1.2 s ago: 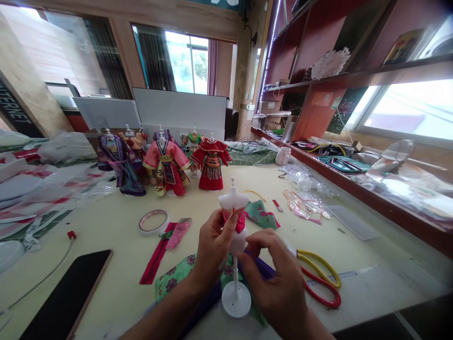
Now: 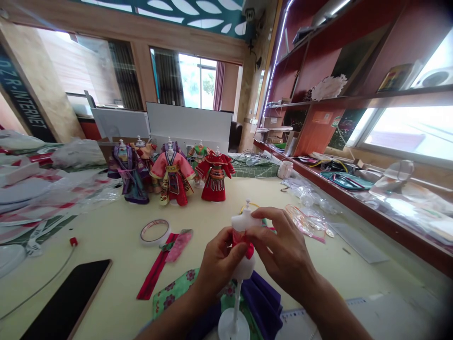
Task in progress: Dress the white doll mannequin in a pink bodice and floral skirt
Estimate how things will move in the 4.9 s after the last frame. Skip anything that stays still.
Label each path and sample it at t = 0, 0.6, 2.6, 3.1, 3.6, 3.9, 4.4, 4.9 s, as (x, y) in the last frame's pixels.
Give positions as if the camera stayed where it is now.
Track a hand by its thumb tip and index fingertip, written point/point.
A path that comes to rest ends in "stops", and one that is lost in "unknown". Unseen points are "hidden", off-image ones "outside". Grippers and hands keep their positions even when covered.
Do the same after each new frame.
white doll mannequin with pink bodice: (244, 247) (245, 252) (266, 319) (264, 305) (265, 290) (269, 283) (271, 281) (271, 277)
small white tape roll: hidden hidden (253, 265) (252, 260) (251, 253) (253, 251) (256, 248) (255, 244)
left hand: (245, 237)/(247, 236) (244, 240)/(246, 231) (268, 321)/(270, 291) (267, 310)/(270, 284) (266, 294)/(273, 272) (262, 291)/(279, 268) (273, 299)/(283, 263) (269, 300)/(284, 254)

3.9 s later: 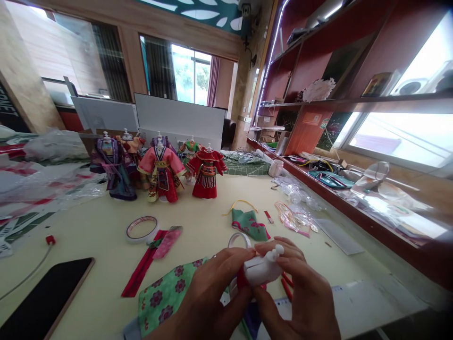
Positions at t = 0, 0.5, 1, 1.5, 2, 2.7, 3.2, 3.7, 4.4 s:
white doll mannequin with pink bodice: (252, 274) (254, 272) (255, 269) (256, 267) (252, 260) (240, 242) (246, 242) (243, 241) (242, 242)
small white tape roll: (239, 245) (242, 242) (241, 238) (242, 237) (244, 234) hidden hidden hidden hidden
left hand: (247, 282)/(262, 259) (257, 290)/(266, 255) (252, 290)/(267, 247) (248, 279)/(267, 246) (251, 270)/(260, 239) (237, 240)/(238, 218) (242, 241)/(243, 219) (242, 242)/(245, 219) (244, 242)/(247, 221)
right hand: (264, 279)/(274, 262) (266, 275)/(284, 251) (266, 271)/(283, 246) (265, 270)/(282, 245) (261, 263)/(274, 237) (228, 290)/(223, 287) (239, 292)/(234, 313) (255, 247)/(251, 250) (254, 241)/(251, 247)

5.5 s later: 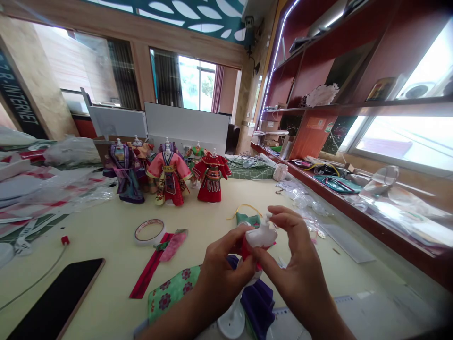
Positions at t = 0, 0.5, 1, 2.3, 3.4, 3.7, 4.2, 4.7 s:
white doll mannequin with pink bodice: (255, 249) (253, 248) (251, 245) (249, 246) (224, 246) (223, 261) (248, 293) (266, 300)
small white tape roll: hidden hidden hidden hidden hidden (242, 243) (254, 257) (260, 260)
left hand: (253, 254)/(258, 232) (255, 253)/(257, 230) (250, 251)/(254, 227) (245, 250)/(249, 228) (223, 234)/(226, 219) (220, 250)/(235, 238) (241, 297)/(251, 263) (256, 306)/(288, 289)
right hand: (261, 243)/(272, 222) (257, 242)/(260, 223) (251, 243)/(257, 217) (249, 245)/(255, 216) (268, 240)/(265, 227) (250, 248)/(245, 238) (268, 270)/(263, 257) (278, 273)/(273, 265)

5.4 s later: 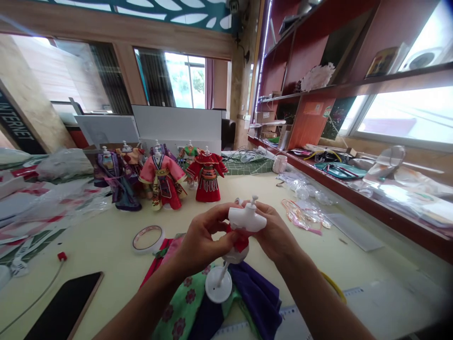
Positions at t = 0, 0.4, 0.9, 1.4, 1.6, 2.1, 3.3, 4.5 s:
white doll mannequin with pink bodice: (242, 236) (235, 210) (215, 189) (211, 194) stops
small white tape roll: (243, 207) (237, 183) (242, 178) (244, 202) (240, 202) (238, 206) (221, 245) (221, 247)
left hand: (242, 234)/(245, 208) (234, 210)/(236, 187) (215, 186)/(213, 172) (210, 190)/(208, 177) (210, 192)/(207, 177) (208, 195)/(202, 179) (223, 257)/(227, 255) (221, 259)/(227, 258)
right hand: (244, 202)/(237, 208) (236, 179)/(234, 182) (247, 177)/(244, 179) (248, 201)/(244, 203) (244, 202)/(241, 203) (242, 206)/(238, 207) (234, 253)/(228, 244) (233, 256)/(234, 256)

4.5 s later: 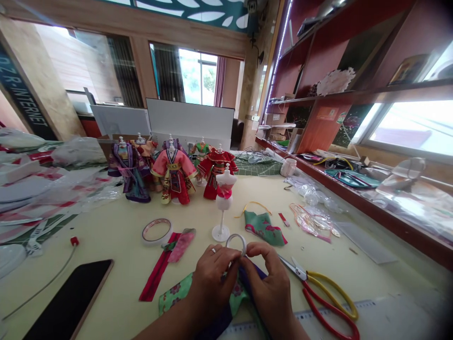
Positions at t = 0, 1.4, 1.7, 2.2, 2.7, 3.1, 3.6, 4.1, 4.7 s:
left hand: (235, 258)/(242, 257) (239, 261)/(245, 260) (238, 261)/(243, 261) (238, 259)/(242, 257) (239, 262)/(244, 252) (241, 261)/(247, 258) (237, 255)/(240, 260) (235, 246)/(234, 248) (234, 244)/(232, 246)
right hand: (248, 256)/(250, 256) (249, 259)/(250, 255) (251, 257)/(251, 262) (254, 260)/(252, 266) (257, 260)/(257, 268) (258, 262)/(257, 269) (276, 257)/(275, 262) (324, 298)/(321, 289) (322, 308)/(316, 292)

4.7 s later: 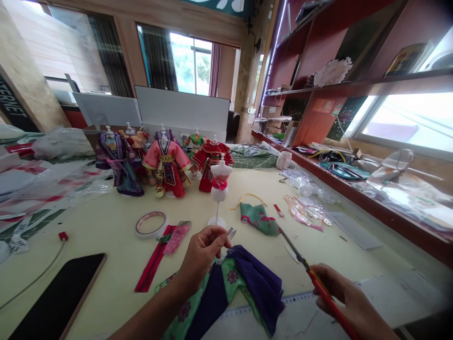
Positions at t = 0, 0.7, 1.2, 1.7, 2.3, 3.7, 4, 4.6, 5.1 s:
small white tape roll: (228, 236) (227, 236) (230, 236) (231, 231) (301, 228) (265, 224) (243, 226) (233, 227) (233, 225)
scissors with red and yellow handles: (310, 271) (330, 260) (349, 267) (342, 268) (350, 273) (310, 259) (284, 256) (272, 256) (269, 255)
left hand: (229, 234)/(227, 237) (229, 233)/(227, 234) (229, 235)/(227, 236) (234, 232)/(230, 231) (308, 254)/(311, 235) (267, 226)/(263, 228) (246, 228)/(244, 231) (234, 228)/(235, 231) (233, 228)/(233, 232)
right hand: (313, 291)/(308, 276) (322, 272)/(329, 264) (342, 280)/(348, 272) (339, 283)/(344, 262) (349, 283)/(354, 264) (302, 272)/(309, 254) (279, 269)/(284, 248) (268, 267)/(271, 250) (263, 271)/(269, 252)

